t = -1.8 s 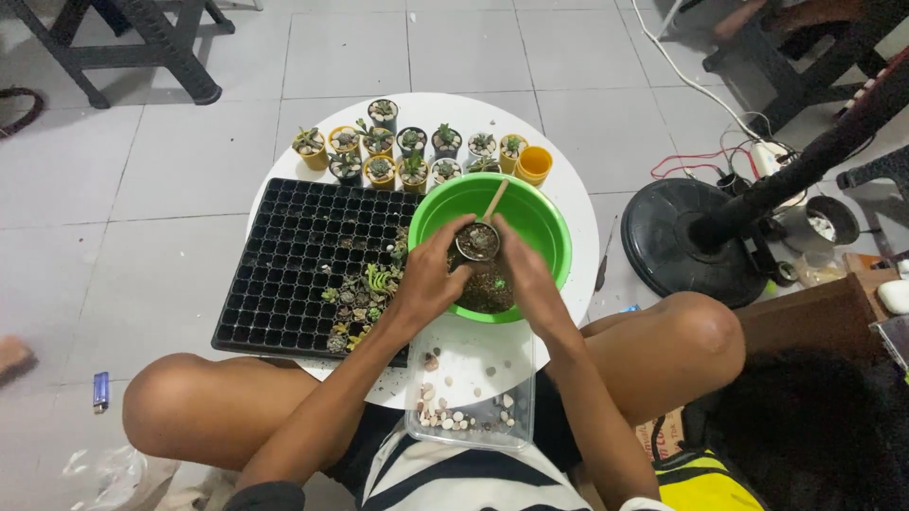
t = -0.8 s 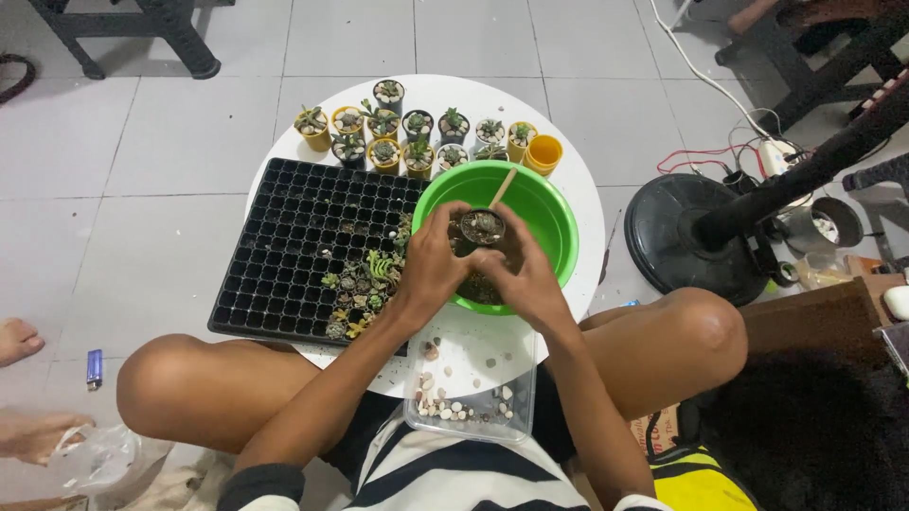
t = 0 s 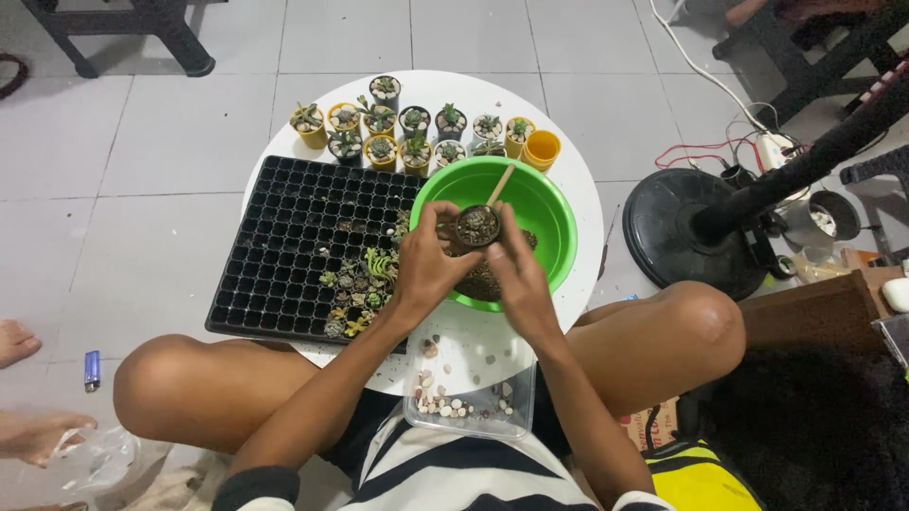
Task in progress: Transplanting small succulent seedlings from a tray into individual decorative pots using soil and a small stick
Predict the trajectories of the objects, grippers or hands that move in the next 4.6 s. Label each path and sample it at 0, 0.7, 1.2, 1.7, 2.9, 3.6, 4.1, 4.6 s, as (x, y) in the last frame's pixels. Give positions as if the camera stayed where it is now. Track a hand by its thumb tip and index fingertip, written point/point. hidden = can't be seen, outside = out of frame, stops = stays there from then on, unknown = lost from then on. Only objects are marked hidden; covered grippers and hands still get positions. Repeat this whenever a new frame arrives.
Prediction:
handful of small pebbles: (445, 406) (445, 406) (445, 406) (445, 406) hidden (445, 395) (437, 388) (442, 378)
left hand: (488, 245)/(456, 213) (482, 248)/(458, 207) (478, 250)/(458, 198) (474, 264)/(468, 212) (475, 257)/(466, 209) stops
right hand: (494, 245)/(507, 203) (483, 255)/(524, 200) (494, 259)/(520, 199) (493, 337)/(494, 348) (449, 406)/(422, 397) (447, 374)/(442, 371) (447, 388)/(443, 386) (464, 384)/(457, 380)

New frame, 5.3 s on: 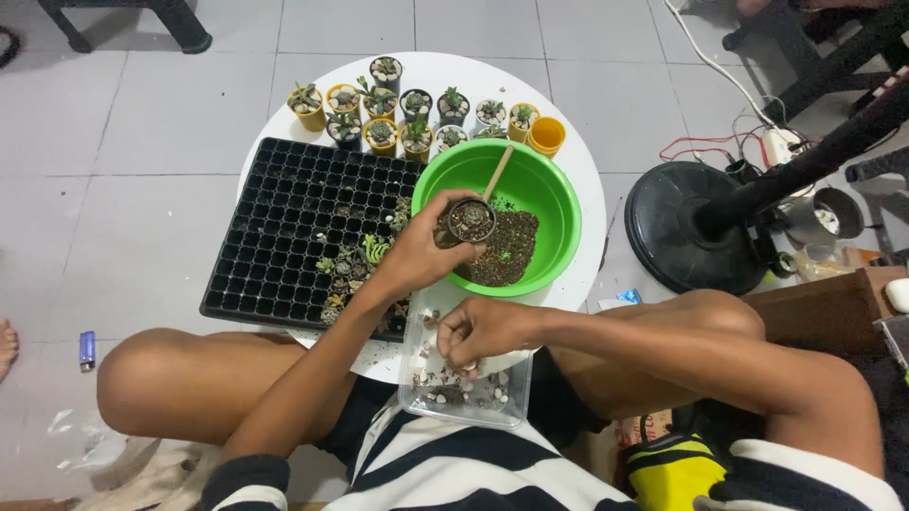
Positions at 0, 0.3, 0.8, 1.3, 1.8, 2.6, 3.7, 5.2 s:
small black pot with succulent: (469, 221) (474, 207) (474, 225) (482, 234) (489, 234) stops
handful of small pebbles: (463, 361) (467, 348) (486, 333) hidden hidden hidden hidden hidden
left hand: (483, 250)/(482, 197) (491, 231)/(484, 182) (475, 257)/(491, 198) (483, 266)/(503, 205) (495, 268)/(504, 207) (495, 261)/(494, 206) (497, 248)/(484, 211) (499, 256)/(486, 193)
right hand: (459, 367)/(450, 363) (470, 365)/(454, 362) (489, 335)/(472, 340) (520, 230)/(510, 220) (518, 222)/(511, 214) (521, 217)/(512, 206) (505, 228)/(495, 211) (514, 225)/(496, 210)

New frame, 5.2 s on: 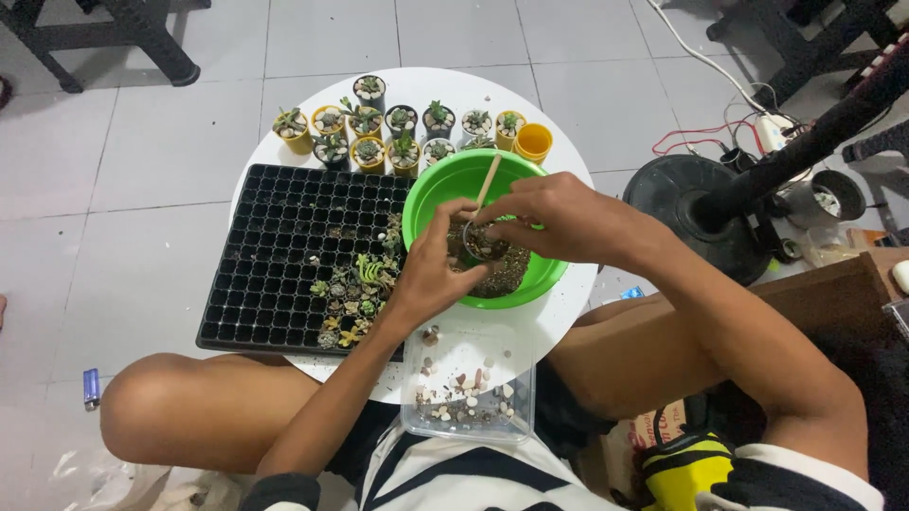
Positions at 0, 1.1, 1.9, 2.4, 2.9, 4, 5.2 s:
right hand: (502, 231)/(485, 218) (489, 246)/(483, 229) (490, 238)/(484, 227) (489, 231)/(485, 223) (485, 239)/(481, 229) (485, 233)/(486, 221) (485, 254)/(487, 244)

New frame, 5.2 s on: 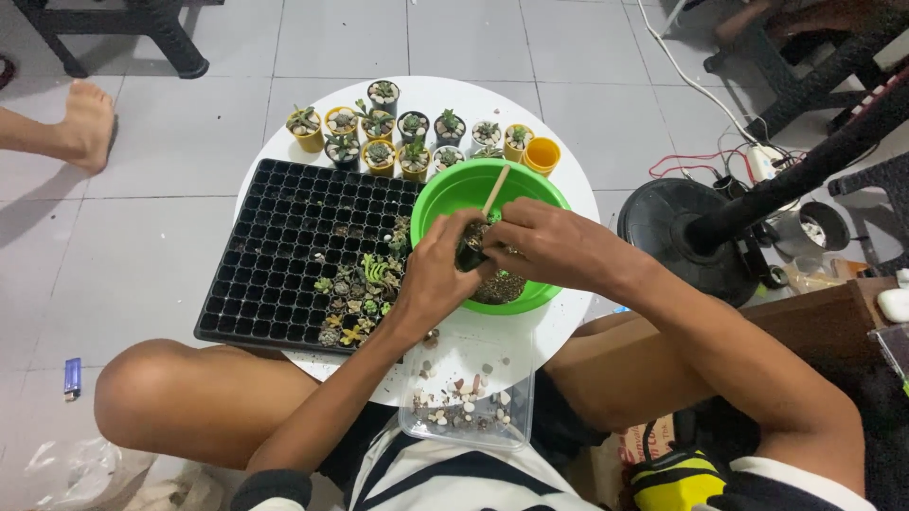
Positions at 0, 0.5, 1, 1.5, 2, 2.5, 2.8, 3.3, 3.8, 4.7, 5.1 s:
small black pot with succulent: (476, 243) (487, 232) (492, 228) (496, 233) (499, 233) (500, 233) (499, 232) (497, 232) (491, 234) (463, 221) (471, 222)
left hand: (495, 259)/(484, 218) (498, 246)/(486, 223) (502, 250)/(484, 225) (507, 256)/(493, 219) (507, 257)/(489, 223) (508, 256)/(495, 237) (509, 257)/(495, 242) (502, 252)/(488, 232) (498, 254)/(473, 213) (497, 228)/(462, 190) (507, 229)/(473, 194)
right hand: (496, 254)/(498, 244) (512, 246)/(500, 242) (529, 220)/(511, 210) (519, 236)/(508, 222) (523, 234)/(507, 224) (523, 231)/(505, 224) (521, 232)/(503, 227) (537, 207)/(521, 191) (542, 352)/(512, 358) (529, 223)/(510, 245) (519, 218)/(509, 207)

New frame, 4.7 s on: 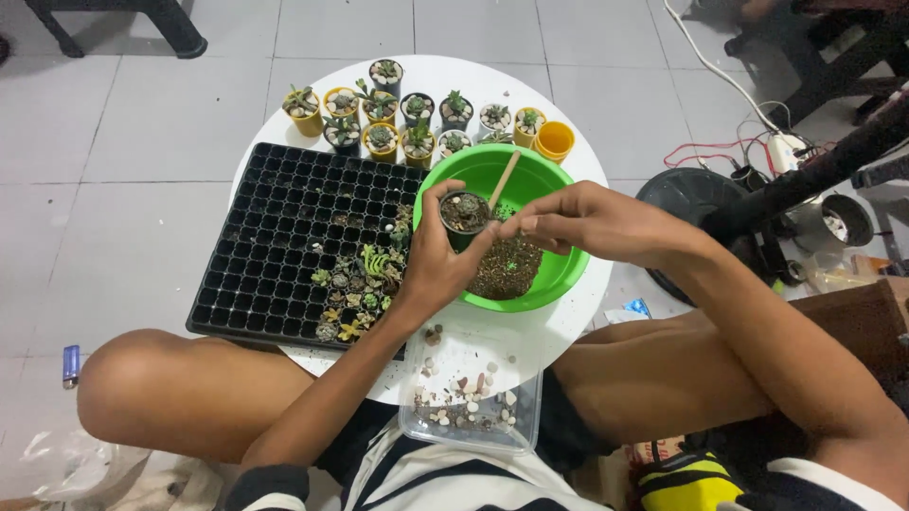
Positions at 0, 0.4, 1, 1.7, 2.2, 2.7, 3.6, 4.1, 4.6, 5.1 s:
small black pot with succulent: (463, 217) (472, 218) (476, 219) (481, 227) (481, 227) (487, 235) (483, 233) (484, 233) (491, 246) (490, 244)
handful of small pebbles: hidden hidden (535, 205) (535, 203) (540, 195) (544, 203) (545, 204) (538, 206) (530, 208) (513, 220)
left hand: (497, 224)/(463, 186) (508, 225)/(474, 190) (508, 235)/(473, 193) (508, 247)/(482, 199) (484, 211)/(491, 200) (484, 218)/(502, 205) (481, 222)/(497, 207) (482, 222)/(498, 206) (491, 236)/(504, 217) (489, 236)/(499, 215)
right hand: (531, 220)/(511, 242) (521, 215)/(510, 203) (505, 231)/(501, 220) (514, 226)/(513, 218) (517, 209)/(507, 196) (499, 220)/(496, 210) (513, 233)/(510, 215) (530, 220)/(511, 215) (542, 224)/(509, 220) (525, 226)/(492, 217)

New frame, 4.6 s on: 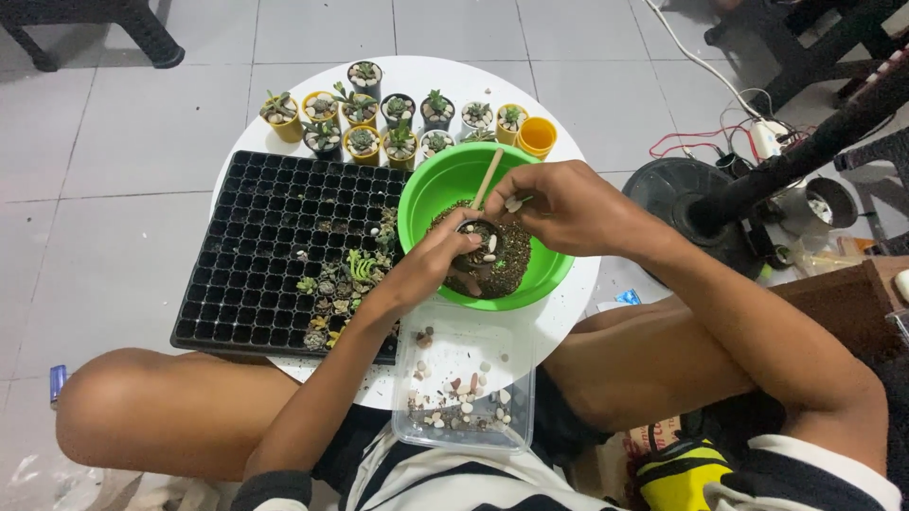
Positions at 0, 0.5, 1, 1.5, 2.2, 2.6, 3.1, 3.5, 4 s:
handful of small pebbles: (514, 204) (498, 217) (483, 241) (482, 250) (476, 250) (476, 254) (481, 253) (479, 256) (476, 243)
left hand: (478, 234)/(491, 215) (476, 234)/(486, 213) (472, 234)/(486, 210) (471, 237)/(481, 218) (469, 234)/(485, 220) (469, 236)/(487, 222) (472, 240)/(476, 223) (471, 234)/(481, 224) (470, 229)/(472, 217)
right hand: (527, 221)/(494, 218) (510, 223)/(477, 215) (501, 229)/(471, 216) (499, 234)/(475, 217) (497, 229)/(480, 215) (492, 235)/(473, 225) (497, 227)/(477, 216) (490, 236)/(473, 219) (524, 258)/(516, 257)

